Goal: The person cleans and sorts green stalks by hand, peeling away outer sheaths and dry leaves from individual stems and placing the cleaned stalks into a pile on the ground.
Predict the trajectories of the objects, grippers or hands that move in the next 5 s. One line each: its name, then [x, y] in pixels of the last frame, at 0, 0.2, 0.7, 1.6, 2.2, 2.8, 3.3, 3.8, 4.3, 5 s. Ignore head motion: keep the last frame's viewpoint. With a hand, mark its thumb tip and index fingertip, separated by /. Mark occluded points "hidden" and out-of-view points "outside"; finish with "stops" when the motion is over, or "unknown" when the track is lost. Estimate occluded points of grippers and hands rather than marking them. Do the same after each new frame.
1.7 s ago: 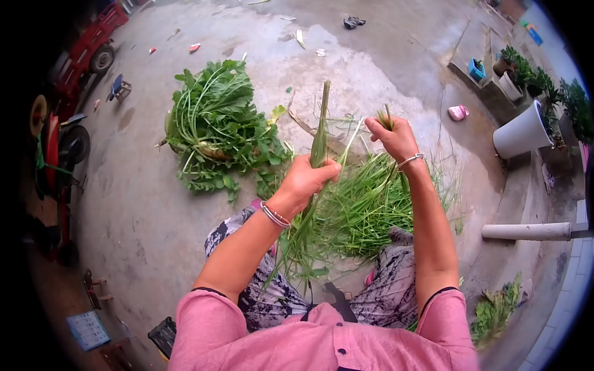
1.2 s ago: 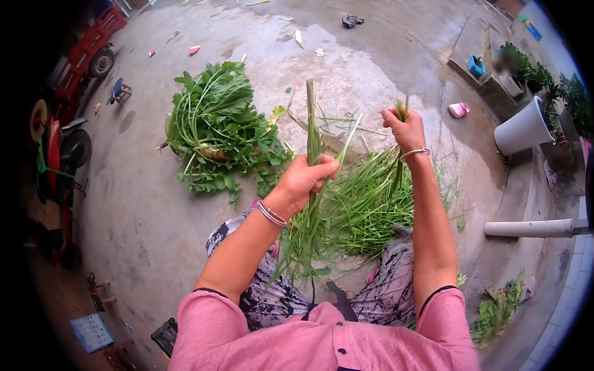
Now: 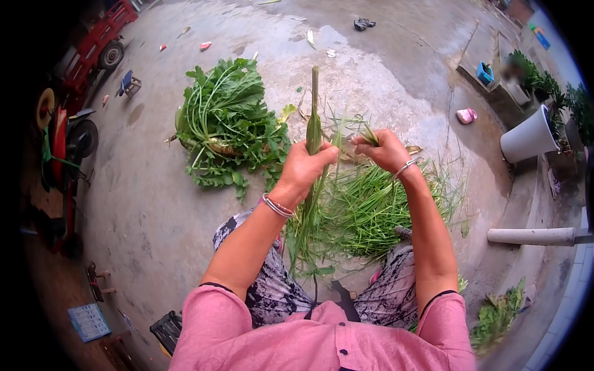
thick bunch of cleaned green stalks: [391, 172] [389, 169] [383, 168] [380, 164] [383, 175] [396, 163] [370, 185] [371, 183] [369, 187] [369, 192]
left hand: [336, 149]/[334, 150] [336, 148]/[335, 149] [337, 147]/[336, 148] [333, 143]/[339, 148] [345, 148]/[350, 152] [337, 147]/[341, 151] [343, 154]/[339, 152] [341, 148]/[339, 148] [339, 146]/[335, 147] [330, 139]/[329, 142]
right hand: [354, 150]/[354, 144] [355, 146]/[356, 141] [347, 136]/[350, 139] [375, 116]/[377, 117] [356, 140]/[354, 140] [439, 109]/[433, 110] [346, 145]/[346, 152] [342, 160]/[340, 162] [347, 153]/[348, 160] [344, 160]/[344, 166]

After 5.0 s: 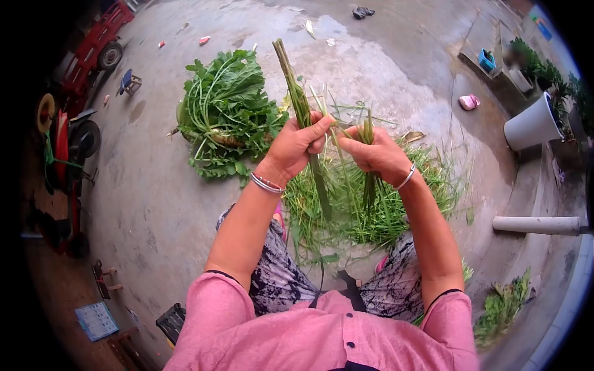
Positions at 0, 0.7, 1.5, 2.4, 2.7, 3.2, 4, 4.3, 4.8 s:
bunch of untrimmed green stalks: [307, 132] [314, 129] [278, 119] [341, 155] [346, 158] [348, 155] [325, 139] [314, 134] [346, 160]
thick bunch of cleaned green stalks: [369, 172] [372, 174] [406, 147] [413, 131] [415, 128] [414, 127] [436, 142] [475, 163] [501, 310]
left hand: [328, 120]/[326, 122] [335, 129]/[336, 134] [300, 114]/[298, 117] [362, 163]/[365, 161] [368, 168]/[367, 161] [371, 161]/[366, 159] [347, 144]/[343, 143] [339, 136]/[332, 121] [364, 154]/[360, 156]
right hand: [342, 140]/[343, 146] [338, 149]/[343, 151] [451, 100]/[447, 102] [465, 108]/[466, 116] [465, 109]/[466, 116] [462, 109]/[463, 117] [491, 120]/[486, 117] [535, 146]/[527, 139] [526, 282]/[522, 289]

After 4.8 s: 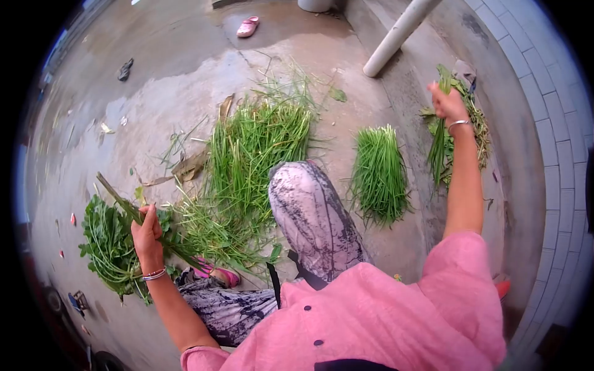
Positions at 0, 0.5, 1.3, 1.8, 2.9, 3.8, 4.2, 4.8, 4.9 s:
bunch of untrimmed green stalks: [147, 225] [163, 211] [162, 201] [140, 228] [129, 233] [113, 249] [113, 241] [114, 248] [113, 248]
thick bunch of cleaned green stalks: [439, 134] [383, 168] [384, 166] hidden hidden hidden hidden hidden hidden
left hand: [151, 206]/[151, 211] [170, 196]/[170, 198] [165, 184]/[166, 183] [143, 214]/[141, 205] [121, 223]/[128, 219] [113, 233]/[114, 231] [113, 226]/[113, 220] [115, 232]/[115, 230] [114, 233]/[114, 232]
right hand: [430, 85]/[435, 94] [381, 139]/[386, 139] [386, 138]/[395, 125] [239, 96]/[248, 96] [105, 140]/[107, 140] [94, 129]/[92, 132] [102, 211]/[104, 211] [101, 118]/[101, 117] [104, 157]/[99, 144]

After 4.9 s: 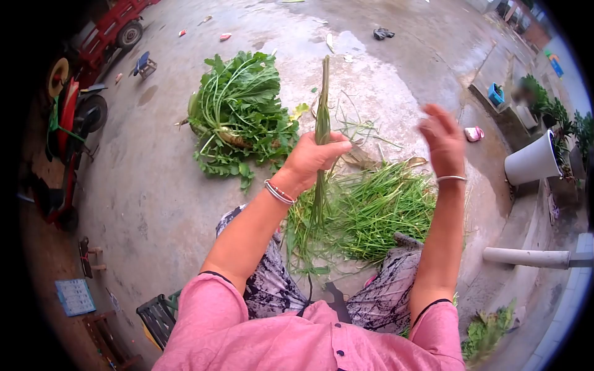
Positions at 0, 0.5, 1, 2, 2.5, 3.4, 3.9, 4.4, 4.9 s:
bunch of untrimmed green stalks: [322, 144] [326, 148] [326, 150] [344, 166] [346, 162] [360, 176] [379, 164] [360, 169] [358, 169]
thin bunch of cleaned green stalks: hidden hidden hidden [403, 156] [411, 157] [397, 180] [410, 180] [397, 183] [398, 182]
left hand: [348, 146]/[346, 143] [352, 152]/[349, 152] [350, 154]/[349, 154] [365, 178]/[362, 175] [367, 166]/[364, 165] [382, 188]/[378, 168] [332, 152]/[323, 148] [371, 162]/[378, 165] [370, 160]/[373, 154]
right hand: [427, 120]/[429, 105] [375, 139]/[369, 128] [377, 140]/[379, 140] [461, 127]/[452, 124] [485, 139]/[476, 136] [382, 139]/[377, 136] [407, 135]/[397, 134] [391, 137]/[381, 134] [389, 139]/[383, 141]

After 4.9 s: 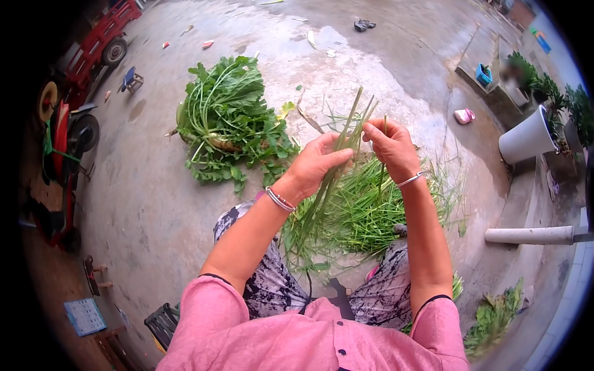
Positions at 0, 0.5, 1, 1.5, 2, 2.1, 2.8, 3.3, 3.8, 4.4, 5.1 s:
bunch of untrimmed green stalks: [339, 160] [326, 157] [325, 160] [323, 160] [311, 148] [313, 149] [293, 134] [273, 133] [328, 149] [343, 156] [332, 151]
thin bunch of cleaned green stalks: [382, 169] [403, 164] [376, 164] [395, 160] [376, 161] [376, 163] [396, 131] [414, 144] [383, 151] [380, 152] [375, 160]
left hand: [350, 149]/[353, 142] [341, 144]/[342, 141] [331, 142]/[338, 145] [330, 142]/[334, 147] [316, 131]/[319, 131] [321, 134]/[322, 132] [297, 110]/[297, 108] [270, 96]/[281, 100] [355, 140]/[356, 144] [373, 157]/[368, 154] [360, 143]/[362, 146]
right hand: [367, 126]/[363, 129] [409, 110]/[407, 114] [362, 128]/[358, 116] [381, 115]/[380, 117] [353, 136]/[354, 117] [350, 132]/[352, 124] [446, 106]/[437, 107] [467, 118]/[459, 117] [425, 111]/[414, 114] [399, 113]/[389, 119] [377, 135]/[374, 132]

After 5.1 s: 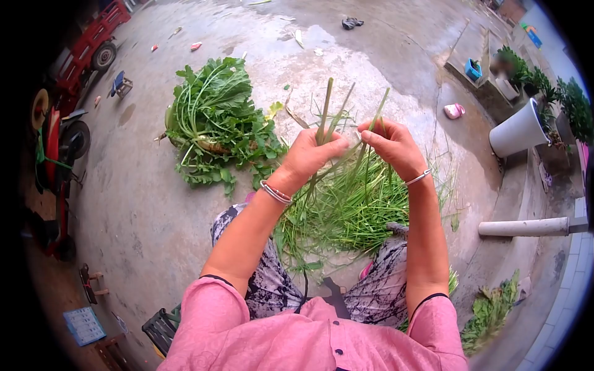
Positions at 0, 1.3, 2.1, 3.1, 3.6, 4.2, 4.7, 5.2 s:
bunch of untrimmed green stalks: [318, 150] [322, 152] [307, 142] [304, 135] [278, 132] [300, 143] [337, 163] [317, 154]
thin bunch of cleaned green stalks: [362, 158] [356, 167] [335, 177] [384, 166] [392, 144] [406, 165] [379, 180] [390, 168]
left hand: [347, 141]/[348, 144] [349, 146]/[347, 148] [337, 131]/[336, 136] [329, 123]/[327, 135] [303, 120]/[301, 116] [327, 133]/[332, 135] [362, 163]/[368, 159] [341, 144]/[348, 147]
right hand: [364, 133]/[361, 130] [353, 146]/[353, 150] [337, 154]/[337, 155] [381, 121]/[377, 133] [441, 110]/[431, 108] [458, 116]/[447, 111] [358, 134]/[354, 133] [407, 111]/[400, 115]

